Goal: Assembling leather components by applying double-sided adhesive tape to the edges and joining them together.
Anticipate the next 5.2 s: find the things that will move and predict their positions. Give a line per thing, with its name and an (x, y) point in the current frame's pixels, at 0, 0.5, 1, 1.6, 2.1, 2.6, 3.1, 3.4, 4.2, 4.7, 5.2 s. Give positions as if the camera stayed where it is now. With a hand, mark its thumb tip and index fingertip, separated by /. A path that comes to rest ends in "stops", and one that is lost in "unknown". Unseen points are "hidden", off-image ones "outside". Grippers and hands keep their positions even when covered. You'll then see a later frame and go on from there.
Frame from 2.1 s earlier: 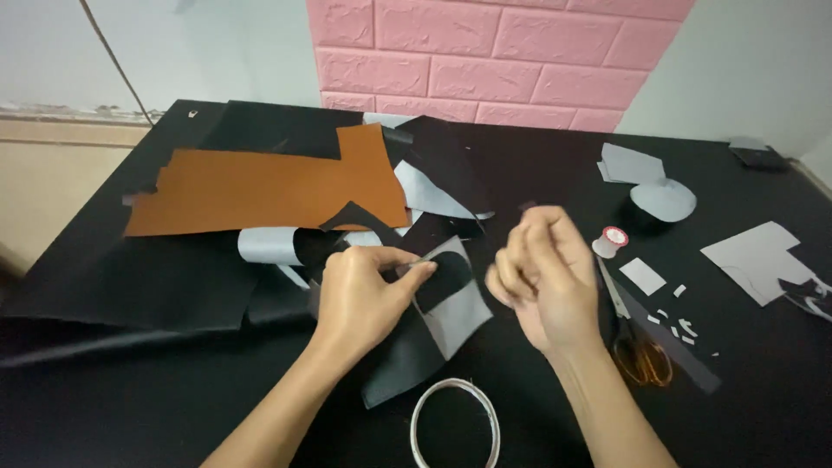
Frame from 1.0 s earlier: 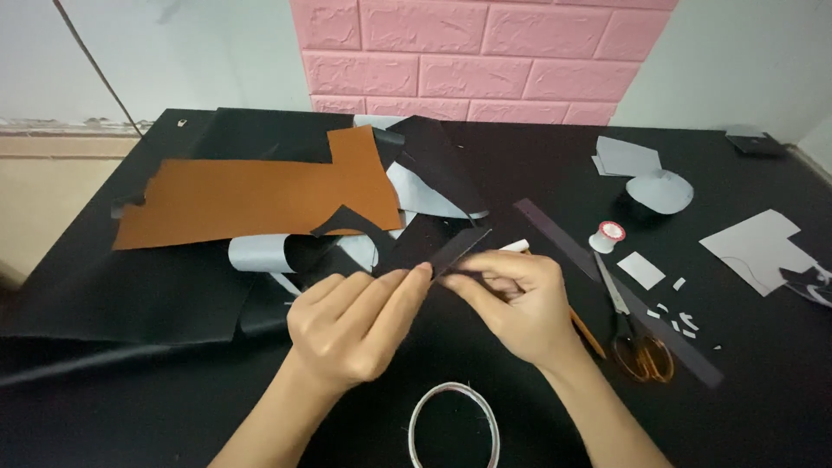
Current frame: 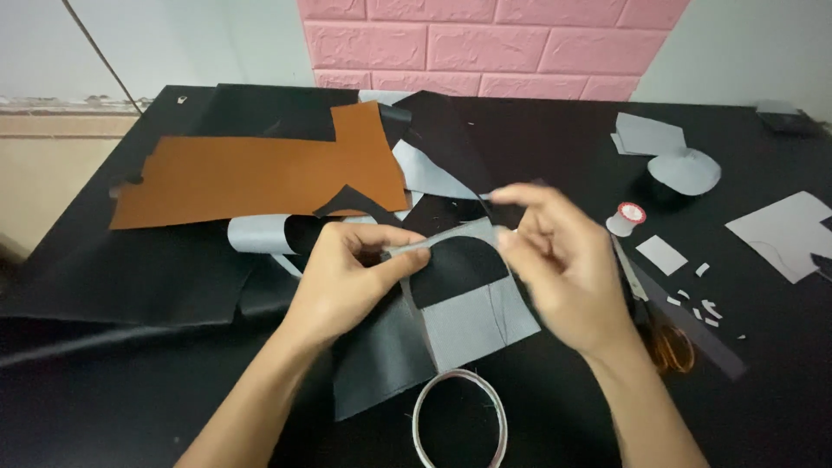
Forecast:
black leather piece with grey backing: (435, 316) (427, 322) (421, 320) (435, 281) (433, 231) (439, 233) (426, 225) (422, 222) (462, 241) (452, 303) (451, 320)
left hand: (426, 256)/(431, 246) (439, 257)/(440, 252) (433, 250)/(433, 249) (432, 252)/(433, 245) (427, 280)/(440, 260) (434, 308)/(443, 269) (416, 290)/(431, 262) (413, 297)/(428, 257) (458, 273)/(458, 253) (452, 287)/(440, 181) (438, 263)/(429, 264)
right hand: (503, 237)/(492, 201) (461, 260)/(455, 259) (470, 270)/(472, 280) (468, 268)/(466, 276) (459, 257)/(451, 253) (468, 267)/(455, 247) (465, 271)/(444, 252) (466, 272)/(446, 261) (475, 250)/(472, 264) (467, 266)/(462, 278) (458, 256)/(438, 252)

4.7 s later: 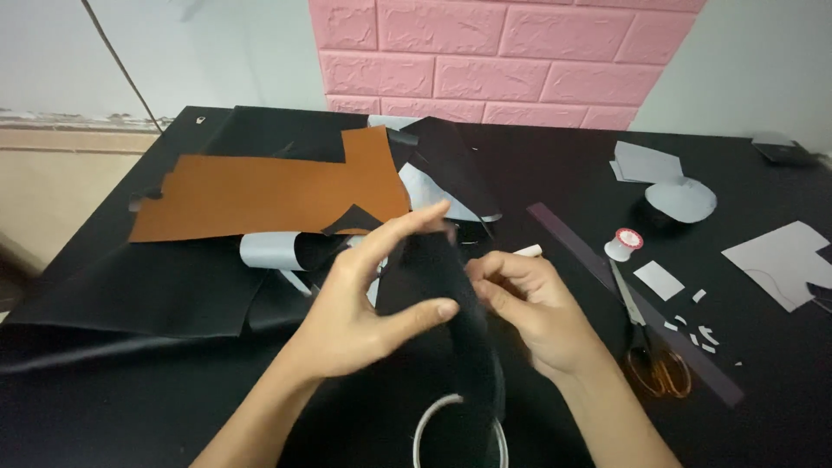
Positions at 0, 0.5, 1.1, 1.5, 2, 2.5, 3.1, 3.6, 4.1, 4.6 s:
black leather piece with grey backing: (455, 319) (453, 335) (440, 343) (417, 334) (416, 347) (412, 361) (422, 380) (424, 377) (423, 370) (404, 315)
sewing needle with dark thread: hidden hidden hidden (450, 303) (446, 316) (427, 317) (414, 334) (423, 336) (438, 324) hidden
left hand: (455, 304)/(446, 204) (442, 280)/(434, 281) (445, 286)/(436, 293) (432, 305)/(414, 305) (428, 321)/(419, 316) (422, 324)/(412, 318) (417, 337)/(409, 323) (431, 338)/(424, 325) (420, 326)/(426, 328) (417, 280)/(392, 294)
right hand: (470, 284)/(464, 295) (461, 274)/(442, 270) (452, 284)/(438, 269) (484, 259)/(464, 303) (441, 337)/(435, 333) (448, 327)/(431, 303) (431, 341)/(415, 319) (436, 333)/(423, 336) (439, 322)/(449, 333) (473, 298)/(466, 230)

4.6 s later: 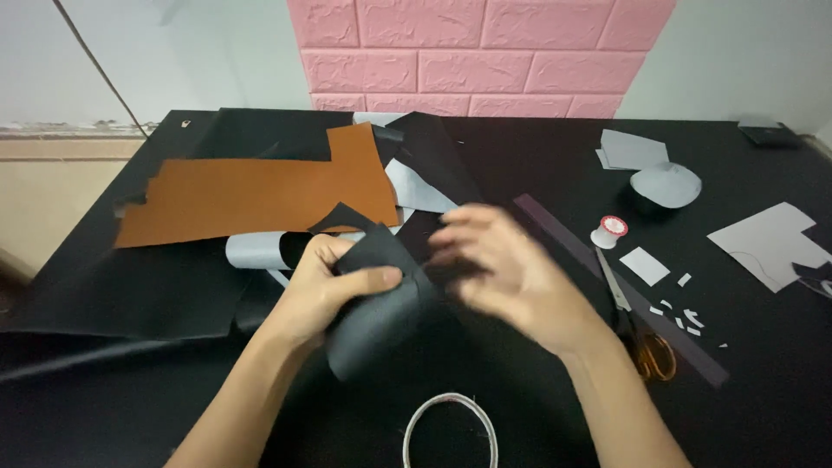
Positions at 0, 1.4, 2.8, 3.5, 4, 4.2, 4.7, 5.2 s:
black leather piece with grey backing: (387, 309) (333, 248) (427, 298) (433, 307) (432, 304) (429, 297) (430, 285) (432, 304)
sewing needle with dark thread: hidden hidden hidden (472, 224) (465, 230) (462, 233) (453, 241) (444, 252)
left hand: (399, 275)/(375, 290) (327, 202)/(330, 211) (417, 262)/(398, 215) (425, 261)/(436, 247) (421, 263)/(424, 250) (422, 263)/(425, 249) (411, 252)/(414, 242) (417, 256)/(426, 245)
right hand: (455, 290)/(446, 223) (546, 213)/(540, 207) (478, 236)/(472, 250) (481, 233)/(468, 249) (512, 243)/(499, 210) (525, 231)/(504, 200) (467, 255)/(463, 234) (466, 259)/(458, 260)

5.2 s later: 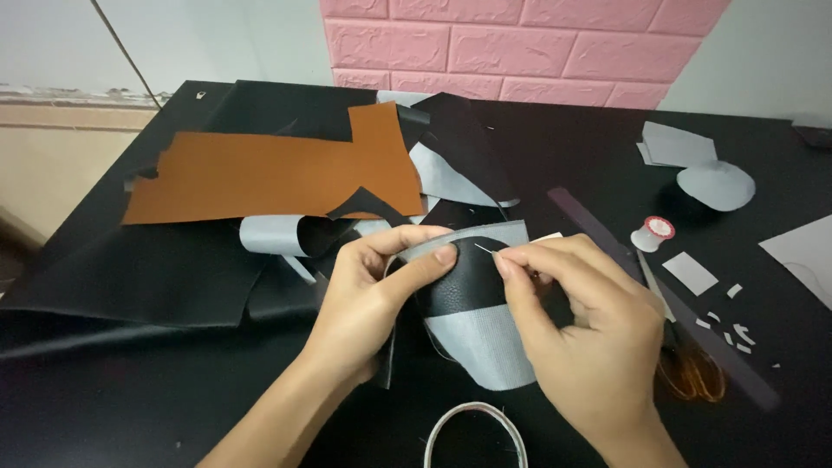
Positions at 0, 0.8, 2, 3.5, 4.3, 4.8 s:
black leather piece with grey backing: (465, 306) (468, 305) (465, 303) (466, 254) (509, 338) (500, 354)
left hand: (452, 251)/(461, 239) (461, 259)/(464, 241) (462, 259)/(463, 245) (483, 310)/(479, 273) (459, 260)/(466, 256) (449, 280)/(441, 280)
right hand: (512, 258)/(502, 260) (516, 257)/(509, 256) (512, 250)/(503, 257) (505, 262)/(493, 254) (485, 283)/(471, 262) (480, 295)/(475, 276)

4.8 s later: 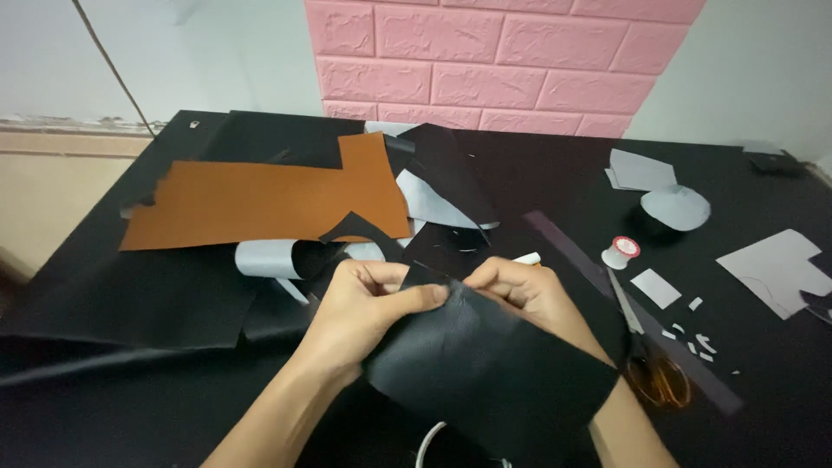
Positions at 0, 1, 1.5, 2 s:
black leather piece with grey backing: (484, 367) (409, 284) (432, 310) (437, 313)
left hand: (435, 298)/(428, 298) (400, 244)/(408, 235) (434, 271)/(439, 258) (442, 276)/(445, 262)
right hand: (464, 311)/(459, 294) (574, 220)/(570, 226) (465, 285)/(462, 281) (467, 284)/(462, 284)

